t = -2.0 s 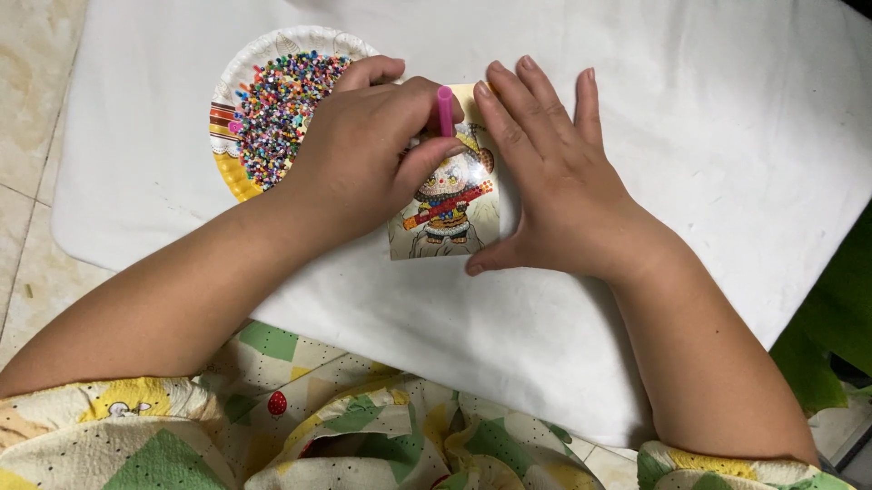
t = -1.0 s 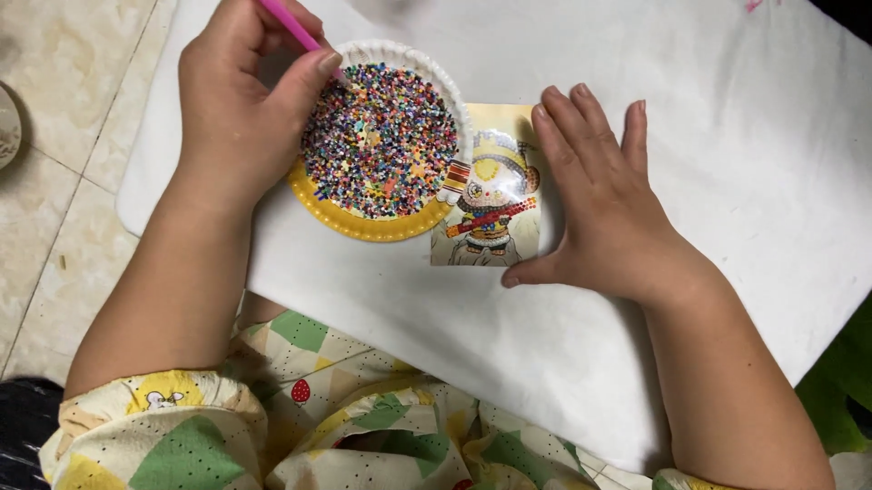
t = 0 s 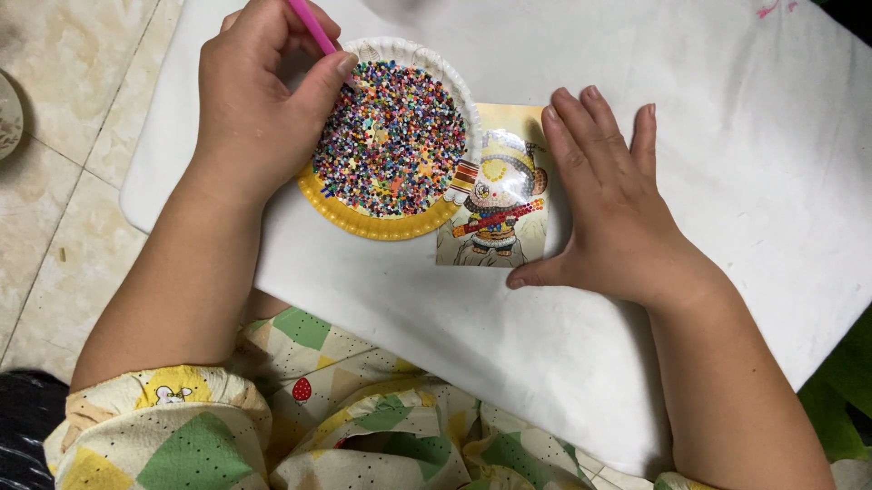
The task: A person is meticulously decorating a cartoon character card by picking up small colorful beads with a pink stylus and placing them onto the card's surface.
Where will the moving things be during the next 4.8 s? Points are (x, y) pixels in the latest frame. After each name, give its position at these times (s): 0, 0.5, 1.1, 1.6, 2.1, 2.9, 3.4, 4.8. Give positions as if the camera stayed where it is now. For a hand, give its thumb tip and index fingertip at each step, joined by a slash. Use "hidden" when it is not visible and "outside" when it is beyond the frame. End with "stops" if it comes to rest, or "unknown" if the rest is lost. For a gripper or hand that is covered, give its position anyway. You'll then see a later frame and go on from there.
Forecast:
pink stylus pen: (317, 33) (320, 33) (518, 118) (520, 121) (499, 102) (469, 43) (325, 56) (232, 9)
paper plate of colorful beads: (386, 139) (386, 139) (386, 139) (386, 139) (386, 139) (373, 147) (359, 169) (347, 137)
left hand: (343, 62)/(329, 46) (355, 52)/(335, 39) (527, 151)/(498, 135) (527, 153)/(501, 135) (513, 137)/(496, 115) (469, 84)/(452, 72) (365, 88)/(351, 66) (266, 29)/(250, 8)

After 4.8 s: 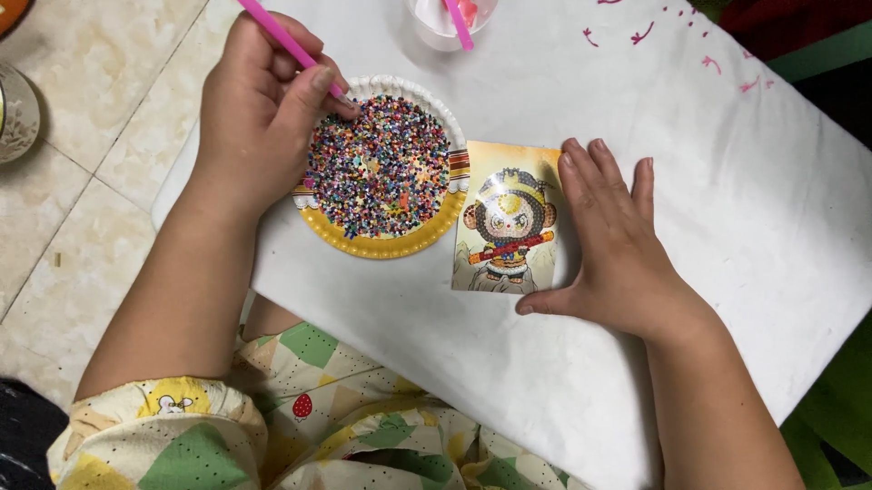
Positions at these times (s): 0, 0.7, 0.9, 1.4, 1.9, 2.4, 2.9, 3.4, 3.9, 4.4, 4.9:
pink stylus pen: (296, 52) (381, 116) (362, 105) (357, 105) (317, 94) (298, 97) (344, 116) (344, 97) (354, 104) (349, 102) (317, 79)
left hand: (322, 70)/(312, 52) (389, 147)/(390, 129) (378, 140)/(381, 123) (374, 146)/(375, 129) (354, 123)/(344, 106) (339, 124)/(331, 107) (357, 149)/(356, 143) (366, 125)/(362, 109) (372, 130)/(366, 123) (372, 130)/(366, 117) (346, 103)/(340, 99)

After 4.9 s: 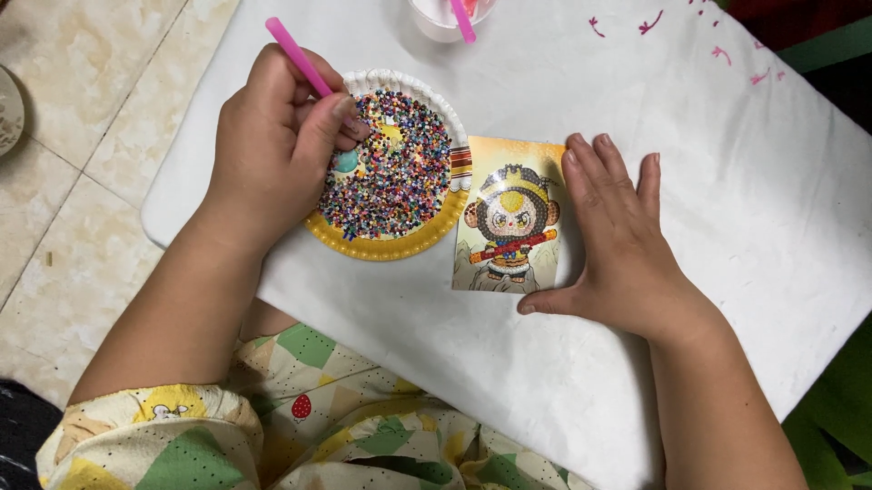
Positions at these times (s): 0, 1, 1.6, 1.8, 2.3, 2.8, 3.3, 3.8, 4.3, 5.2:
pink stylus pen: (311, 72) (330, 91) (520, 171) (519, 171) (524, 178) (488, 123) (298, 93) (328, 111) (326, 105) (334, 112)
left hand: (341, 97)/(335, 93) (363, 119)/(349, 105) (530, 190)/(524, 180) (526, 190)/(526, 179) (535, 194)/(526, 184) (511, 149)/(510, 138) (343, 116)/(333, 102) (368, 134)/(354, 121) (361, 130)/(349, 120) (371, 131)/(361, 119)

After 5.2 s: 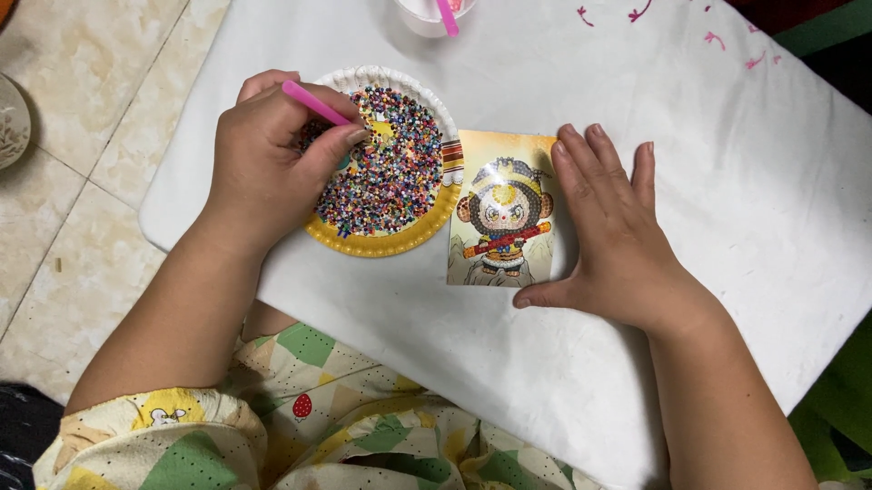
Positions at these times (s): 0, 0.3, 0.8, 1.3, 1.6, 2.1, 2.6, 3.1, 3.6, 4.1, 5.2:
pink stylus pen: (323, 110) (330, 115) (328, 118) (327, 118) (328, 118) (323, 111) (503, 155) (503, 157) (502, 153) (414, 137) (336, 88)
left hand: (360, 128)/(350, 116) (367, 133)/(354, 120) (367, 131)/(357, 122) (366, 134)/(355, 127) (366, 133)/(357, 127) (373, 133)/(361, 120) (514, 178)/(494, 175) (516, 179)/(498, 177) (514, 176)/(497, 170) (422, 169)/(395, 167) (357, 106)/(360, 103)

